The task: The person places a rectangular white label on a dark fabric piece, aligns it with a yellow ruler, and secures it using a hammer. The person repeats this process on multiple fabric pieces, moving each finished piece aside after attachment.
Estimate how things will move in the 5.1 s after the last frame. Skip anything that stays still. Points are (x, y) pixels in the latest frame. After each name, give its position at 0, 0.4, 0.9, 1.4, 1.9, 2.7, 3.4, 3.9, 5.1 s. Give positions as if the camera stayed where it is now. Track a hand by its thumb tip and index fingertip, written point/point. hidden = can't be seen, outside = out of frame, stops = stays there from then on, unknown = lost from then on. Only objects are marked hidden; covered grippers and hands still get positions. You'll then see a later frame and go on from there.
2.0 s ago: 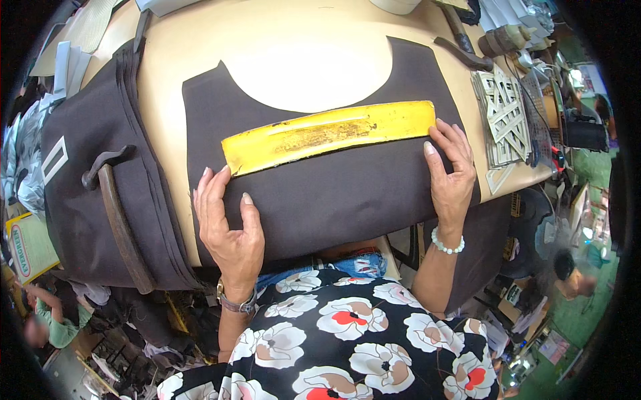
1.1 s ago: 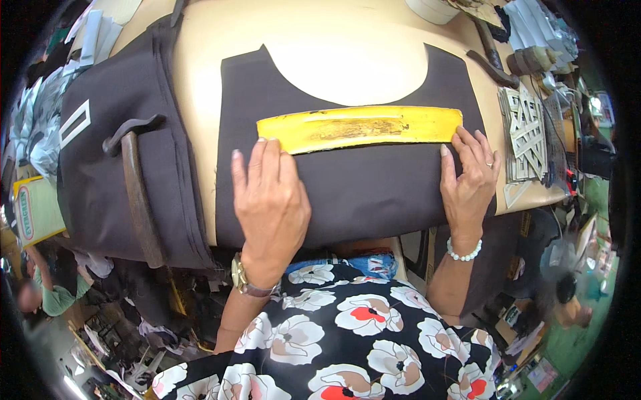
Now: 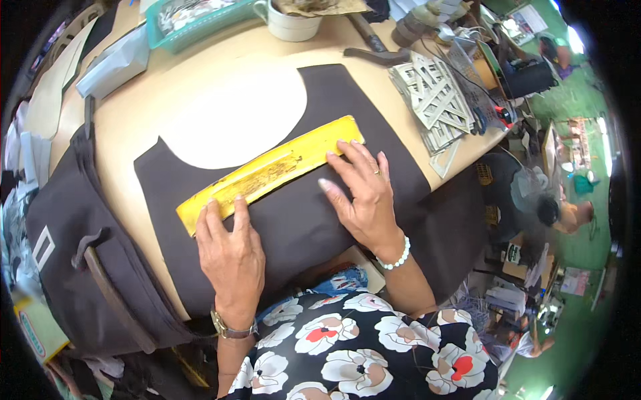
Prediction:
yellow ruler: (269, 170) (275, 168) (277, 168) (263, 172) (253, 180) (255, 176) (262, 174) (268, 171) (268, 171)
white rectangular slotted label: hidden hidden (438, 96) (378, 113) (292, 206) (280, 208) (281, 206) (281, 206) (285, 196)
left hand: (243, 229)/(237, 198) (237, 230)/(235, 199) (236, 229)/(232, 198) (214, 218)/(211, 185) (215, 231)/(189, 180) (231, 239)/(192, 184) (231, 241)/(193, 184) (237, 239)/(235, 221) (227, 246)/(241, 220)
right hand: (330, 181)/(339, 152) (418, 129)/(430, 113) (440, 123)/(443, 110) (445, 129)/(445, 114) (343, 178)/(350, 149) (348, 179)/(358, 149) (346, 176)/(359, 150) (344, 187)/(337, 172) (344, 171)/(339, 145)

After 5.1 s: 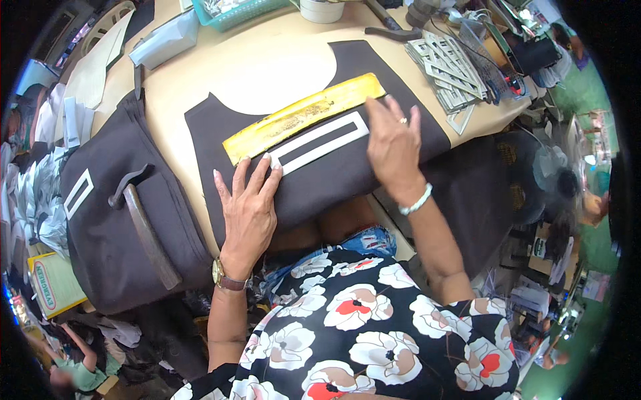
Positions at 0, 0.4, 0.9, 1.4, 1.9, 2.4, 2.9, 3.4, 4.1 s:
yellow ruler: (303, 115) (303, 115) (303, 115) (279, 105) (252, 54) stops
white rectangular slotted label: (317, 143) (315, 150) (82, 191) stops
dark fabric piece: (320, 175) (320, 175) (320, 175) (320, 175) (320, 175) (227, 236) (104, 382) (146, 263) (141, 219)
left hand: (262, 190)/(278, 167) (254, 200)/(273, 173) (264, 200)/(263, 175) (235, 195)/(205, 176) (235, 199)/(216, 179) (149, 313)/(122, 306) unknown
right hand: (368, 124)/(363, 103) (310, 190)/(311, 163) (369, 142)/(374, 129) (308, 106)/(297, 89) (377, 82)/(392, 71) (376, 113)/(379, 81) unknown

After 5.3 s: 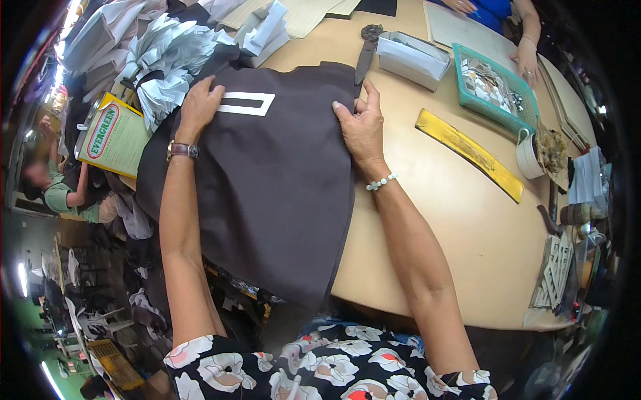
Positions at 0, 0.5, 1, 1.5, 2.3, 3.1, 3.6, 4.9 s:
hammer with wooden handle: hidden hidden hidden hidden (355, 181) (268, 232) (276, 209) (276, 209)
right hand: (337, 105)/(364, 82) (330, 106)/(358, 85) (357, 92)/(373, 82) (353, 168)/(361, 169) (342, 202)/(325, 183) (266, 240)/(260, 228) (324, 313)/(317, 294) (481, 327)/(485, 322)

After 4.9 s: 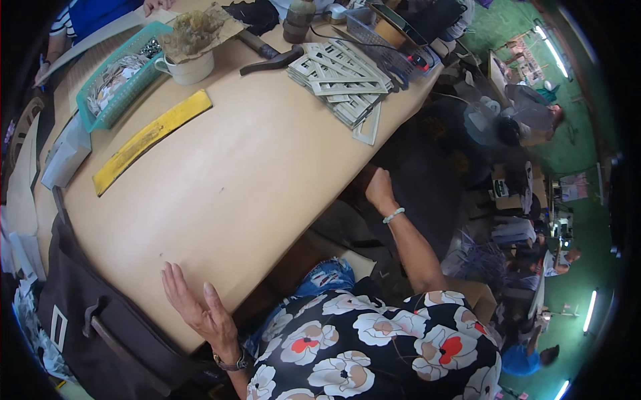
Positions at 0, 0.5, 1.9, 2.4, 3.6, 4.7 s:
dark fabric piece: (421, 190) (421, 196) (418, 184) (312, 225) hidden (227, 231)
left hand: (203, 284)/(174, 264) (205, 283)/(174, 264) (204, 282)/(176, 262) (267, 322)/(214, 272) (258, 303)/(231, 276) (267, 256)/(221, 231)
right hand: (364, 179)/(361, 172) (378, 174)/(376, 164) (459, 158)/(448, 157) (94, 277)/(92, 229) unknown

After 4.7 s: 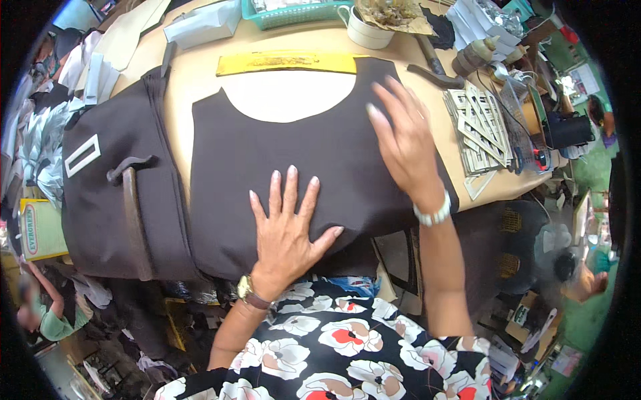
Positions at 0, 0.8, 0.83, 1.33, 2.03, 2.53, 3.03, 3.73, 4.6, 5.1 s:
yellow ruler: (286, 62) (270, 116) (285, 126) (324, 153) (317, 159) (316, 151) stops
dark fabric piece: (320, 185) (325, 205) stops
left hand: (334, 230)/(314, 180) (339, 234)/(321, 187) (339, 234)/(320, 187) (271, 212)/(238, 173) (247, 223)/(225, 185) (257, 213)/(238, 178) (258, 213)/(243, 182) (258, 212)/(243, 180) unknown
right hand: (371, 116)/(382, 90) (280, 71)/(289, 59) (293, 89)/(299, 74) (405, 170)/(426, 142) (413, 168)/(423, 145) (410, 166)/(414, 144) (402, 168)/(406, 144) (400, 168)/(406, 141) unknown

